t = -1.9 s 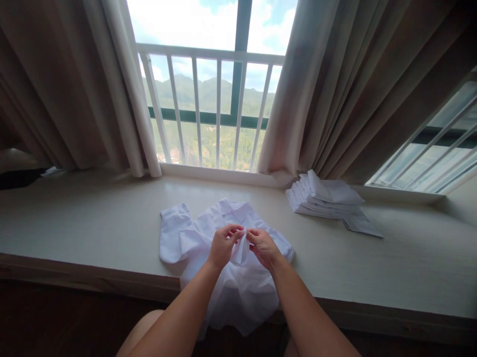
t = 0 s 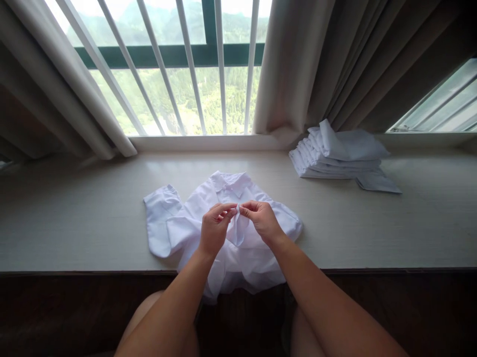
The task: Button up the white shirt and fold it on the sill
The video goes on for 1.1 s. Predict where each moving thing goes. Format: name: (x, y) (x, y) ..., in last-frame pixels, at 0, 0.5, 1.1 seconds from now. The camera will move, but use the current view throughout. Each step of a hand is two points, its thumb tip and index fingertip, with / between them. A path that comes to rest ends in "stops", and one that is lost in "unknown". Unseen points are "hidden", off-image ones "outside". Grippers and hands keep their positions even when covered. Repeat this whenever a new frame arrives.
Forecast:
right hand: (236, 209)/(237, 210) (239, 216)/(240, 217) (239, 202)/(239, 194)

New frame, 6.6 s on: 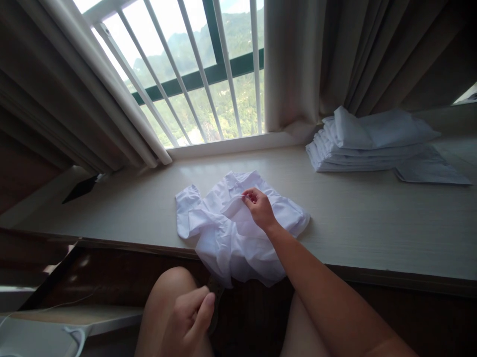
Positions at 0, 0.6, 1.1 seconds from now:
white button-up shirt: (240, 226) (239, 214) (239, 210)
left hand: (220, 282)/(211, 308) (241, 191)/(243, 190) (249, 191)/(248, 191)

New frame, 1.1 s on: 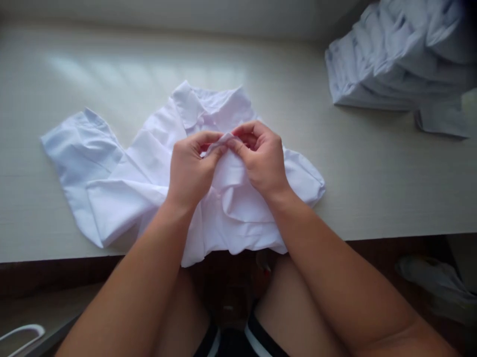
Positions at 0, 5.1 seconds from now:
white button-up shirt: (212, 183) (227, 187)

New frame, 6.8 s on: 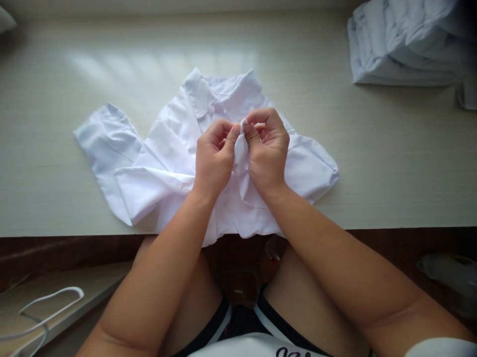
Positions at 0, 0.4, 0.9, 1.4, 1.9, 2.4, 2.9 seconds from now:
white button-up shirt: (227, 169) (225, 168) (219, 177) (218, 182) (221, 183) stops
left hand: (247, 122)/(241, 140) (243, 123)/(244, 141) (237, 122)/(240, 134) (233, 124)/(238, 132) (232, 121)/(234, 135) (227, 119)/(231, 121) (217, 125)/(213, 144)

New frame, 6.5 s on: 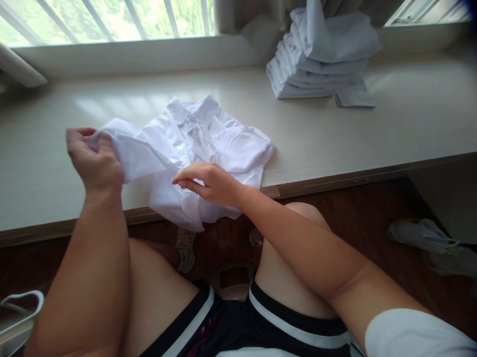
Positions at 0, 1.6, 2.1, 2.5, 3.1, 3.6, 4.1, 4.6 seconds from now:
white button-up shirt: (200, 157) (192, 146) (195, 144) (198, 146) (197, 145) (197, 145) (199, 146) (200, 150)
left hand: (107, 140)/(96, 134) (163, 104)/(169, 112) (171, 112)/(172, 121) (172, 113)/(170, 120) (182, 113)/(181, 122) (184, 112)/(186, 122) (195, 120)/(188, 117) (186, 128)/(181, 118)
right hand: (179, 186)/(174, 190) (180, 107)/(183, 114) (190, 101)/(190, 104) (186, 115)/(188, 116) (191, 105)/(195, 109) (176, 113)/(184, 121) (190, 108)/(194, 112) (193, 107)/(196, 115)

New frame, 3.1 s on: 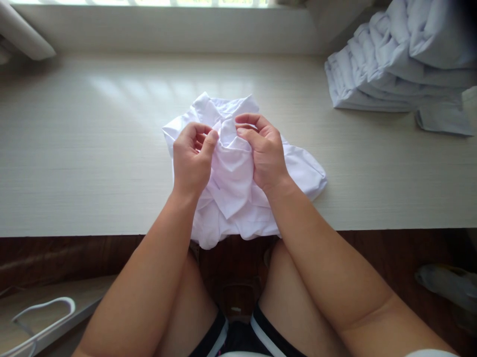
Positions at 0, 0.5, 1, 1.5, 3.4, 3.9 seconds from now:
white button-up shirt: (233, 174) (234, 175) (234, 175) (233, 175) (243, 167) (243, 165)
left hand: (220, 129)/(215, 138) (225, 129)/(222, 139) (237, 140)/(225, 133) (219, 144)/(215, 131) (221, 128)/(208, 142) (192, 131)/(190, 129)
right hand: (236, 120)/(236, 121) (214, 134)/(219, 137) (233, 122)/(235, 126) (236, 121)/(235, 127) (201, 154)/(197, 150) (203, 150)/(211, 152)

